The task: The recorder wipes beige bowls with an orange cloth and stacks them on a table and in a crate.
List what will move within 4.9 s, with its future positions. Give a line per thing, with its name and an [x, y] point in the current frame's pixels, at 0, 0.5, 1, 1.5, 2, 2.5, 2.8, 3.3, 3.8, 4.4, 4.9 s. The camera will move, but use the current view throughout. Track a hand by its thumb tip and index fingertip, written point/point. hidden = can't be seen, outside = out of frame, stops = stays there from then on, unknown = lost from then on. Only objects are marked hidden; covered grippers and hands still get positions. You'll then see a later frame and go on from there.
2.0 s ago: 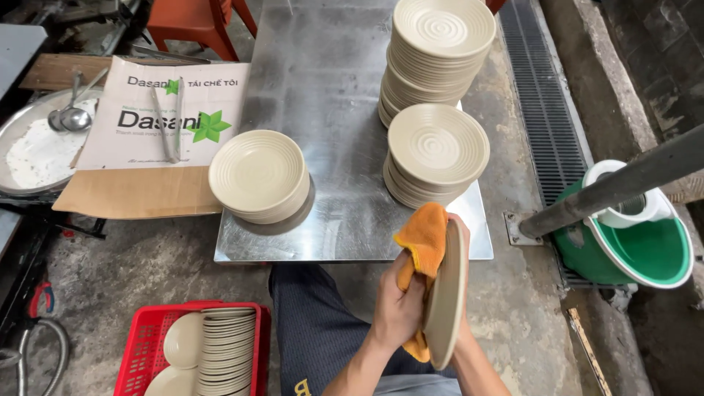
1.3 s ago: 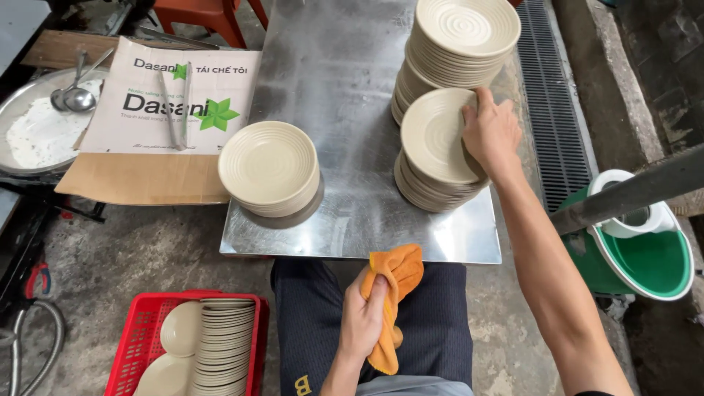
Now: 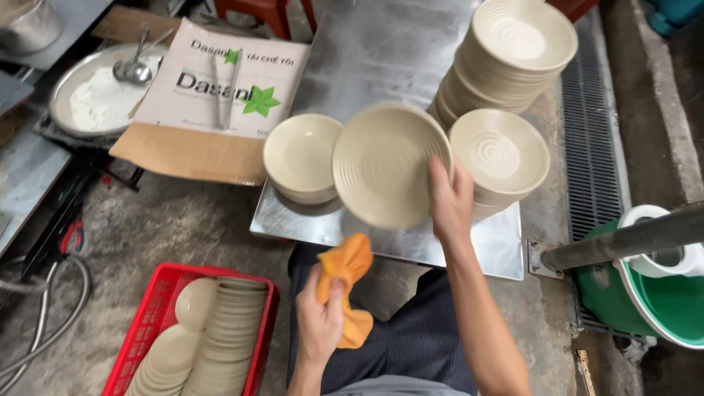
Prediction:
orange cloth: [345, 280] [422, 259] [417, 263] [413, 260] [425, 252] [449, 236] [427, 271] [418, 299] [415, 252] [400, 260] [444, 272]
beige ribbed shallow bowl: [392, 166] [415, 231] [449, 238] [445, 259] [430, 269] [408, 253] [464, 278] [455, 258] [463, 269] [448, 230] [476, 226]
left hand: [338, 277]/[340, 261] [448, 288]/[447, 265] [441, 279]/[436, 260] [431, 250]/[428, 238] [440, 254]/[439, 236] [455, 249]/[460, 236] [447, 252]/[448, 213] [417, 252]/[420, 241] [409, 245]/[418, 220] [401, 224]/[405, 208] [431, 244]/[431, 232]
right hand: [434, 161]/[424, 150] [478, 249]/[435, 232] [495, 256]/[475, 220] [493, 272]/[476, 236] [481, 279]/[457, 247] [467, 260]/[454, 234] [481, 259]/[469, 238] [500, 258]/[486, 239] [481, 265]/[479, 239] [506, 255]/[509, 216] [530, 238]/[515, 224]

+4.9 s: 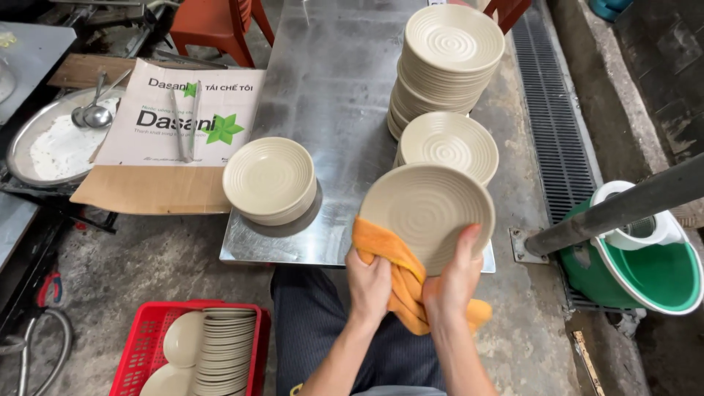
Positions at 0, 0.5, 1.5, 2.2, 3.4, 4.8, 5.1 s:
orange cloth: [401, 270] [382, 241] [435, 269] [413, 304] [334, 329] [371, 271] [354, 248]
beige ribbed shallow bowl: [426, 220] [445, 236] [457, 294] [483, 190] [445, 145] stops
beige ribbed shallow bowl: [268, 176] [268, 176] [268, 176] [268, 176] [268, 173] [369, 240] [376, 270]
left hand: [385, 244]/[384, 232] [399, 243]/[393, 218] [439, 294]/[438, 287] [394, 298]/[402, 300] [330, 325]/[331, 309] [396, 293]/[391, 266] [372, 262]/[369, 242]
right hand: [472, 223]/[460, 212] [489, 221]/[482, 217] [450, 239]/[466, 195] [496, 152]/[508, 128] [308, 176]/[323, 167] [408, 242]/[400, 217] [398, 258]/[393, 233]

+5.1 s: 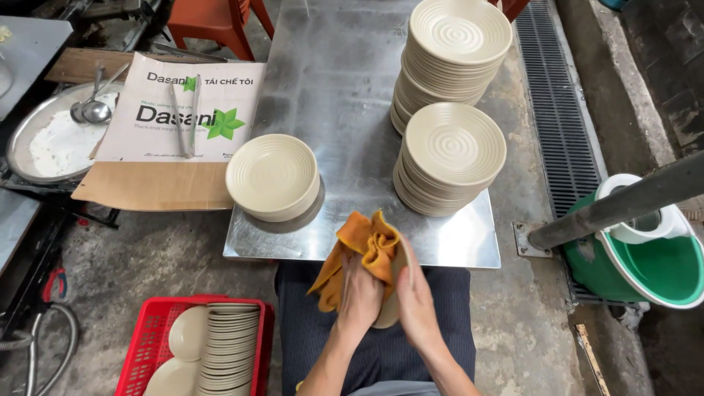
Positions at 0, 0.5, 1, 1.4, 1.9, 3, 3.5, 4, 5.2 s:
orange cloth: [361, 253] [366, 239] [365, 252] [382, 271] [385, 278] [366, 283] [375, 277] [361, 269] [356, 253]
beige ribbed shallow bowl: [387, 277] [385, 286] [391, 288] [372, 260] [372, 265] [401, 262] [398, 296] [398, 250] [390, 229]
left hand: [379, 268]/[376, 247] [390, 259]/[385, 241] [391, 273]/[393, 253] [397, 292]/[398, 268] [400, 300]/[401, 275] [362, 273]/[360, 257] [379, 288]/[373, 267] [357, 262]/[352, 246] [357, 247]/[350, 234]
right hand: [407, 264]/[401, 238] [415, 273]/[408, 245] [422, 280]/[407, 250] [433, 278]/[403, 246] [433, 274]/[400, 246] [429, 268]/[426, 252] [410, 280]/[397, 258] [432, 264]/[428, 246] [429, 235]/[422, 220]

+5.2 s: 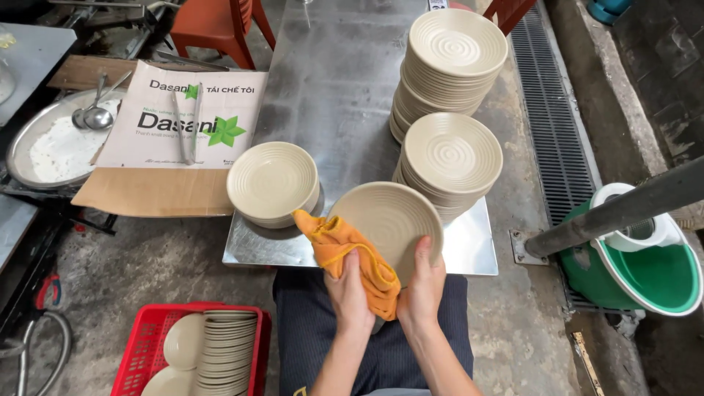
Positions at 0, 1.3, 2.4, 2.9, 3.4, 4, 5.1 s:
orange cloth: [352, 257] [379, 262] [412, 275] [428, 278] [419, 274] [360, 314] [329, 326]
beige ribbed shallow bowl: [386, 233] [429, 242] [454, 231] [457, 312] [453, 326] [462, 152] [453, 157]
left hand: [353, 252]/[346, 238] [394, 271]/[384, 255] [423, 297]/[419, 278] [434, 289]/[436, 283] [427, 286]/[430, 286] [355, 306]/[360, 296] [329, 318]/[322, 308]
right hand: [424, 239]/[417, 225] [455, 229]/[448, 222] [446, 211]/[475, 185] [439, 284]/[441, 253] [423, 281]/[434, 248] [505, 115]/[508, 111] [304, 180]/[316, 174]

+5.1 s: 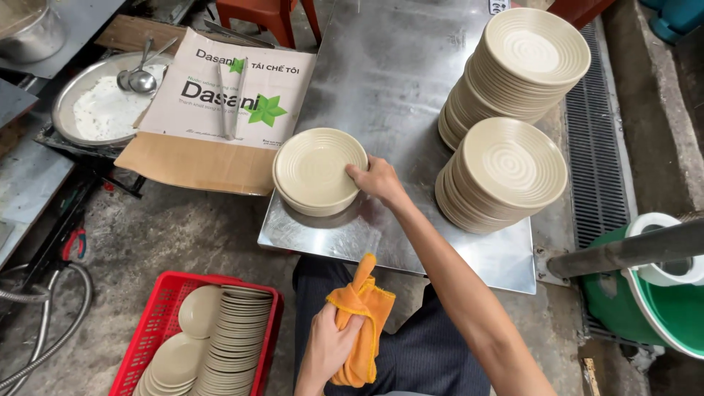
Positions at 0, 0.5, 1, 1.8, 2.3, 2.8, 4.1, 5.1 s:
orange cloth: [361, 319] [299, 273] [402, 258] [402, 225] [408, 230] [421, 267] [409, 223] [425, 279]
beige ribbed shallow bowl: [319, 166] [392, 170] [397, 235] [456, 257] [439, 272] [428, 261] [460, 279] [471, 319]
left hand: [363, 311]/[355, 300] [317, 282]/[303, 272] [426, 270]/[424, 252] [424, 242]/[420, 230] [433, 245]/[427, 227] [446, 279]/[446, 265] [436, 240]/[433, 224] [440, 286]/[431, 250]
right hand: [350, 166]/[360, 162] [432, 162]/[422, 141] [456, 242]/[422, 224] [482, 259]/[464, 221] [479, 270]/[447, 236] [491, 268]/[445, 231] [486, 281]/[452, 236] [452, 285]/[441, 275]

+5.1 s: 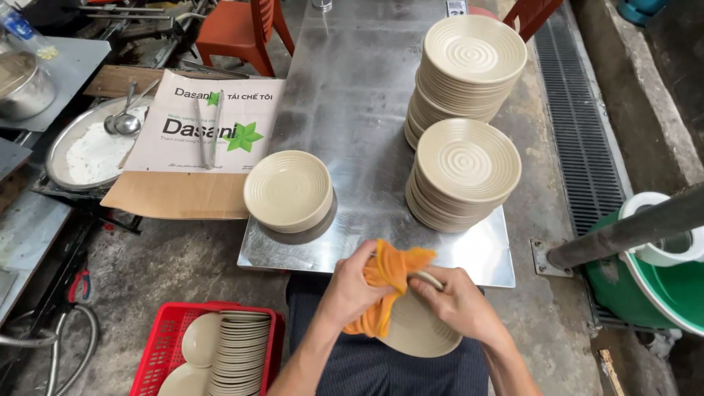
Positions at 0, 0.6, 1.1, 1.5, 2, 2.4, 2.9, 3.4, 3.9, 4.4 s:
orange cloth: [385, 282] [362, 277] [378, 277] [382, 272] [383, 290] [384, 272] [371, 268] [380, 266] [405, 298] [425, 284]
beige ribbed shallow bowl: [416, 314] [403, 276] [410, 259] [407, 288] [409, 262] [424, 287] [420, 275] [409, 235] [444, 245] [451, 301]
left hand: [400, 287]/[388, 253] [370, 265]/[362, 246] [375, 261]/[368, 249] [388, 277]/[379, 250] [381, 266]/[367, 251] [393, 276]/[378, 254] [381, 267]/[365, 242] [380, 251]/[367, 236] [410, 301]/[398, 286] [441, 304]/[440, 284]
right hand: [413, 285]/[404, 276] [446, 280]/[445, 261] [437, 263]/[433, 252] [429, 273]/[424, 251] [451, 263]/[443, 253] [437, 274]/[432, 261] [444, 265]/[454, 240] [459, 256]/[454, 239] [463, 218]/[470, 215] [430, 261]/[432, 227]

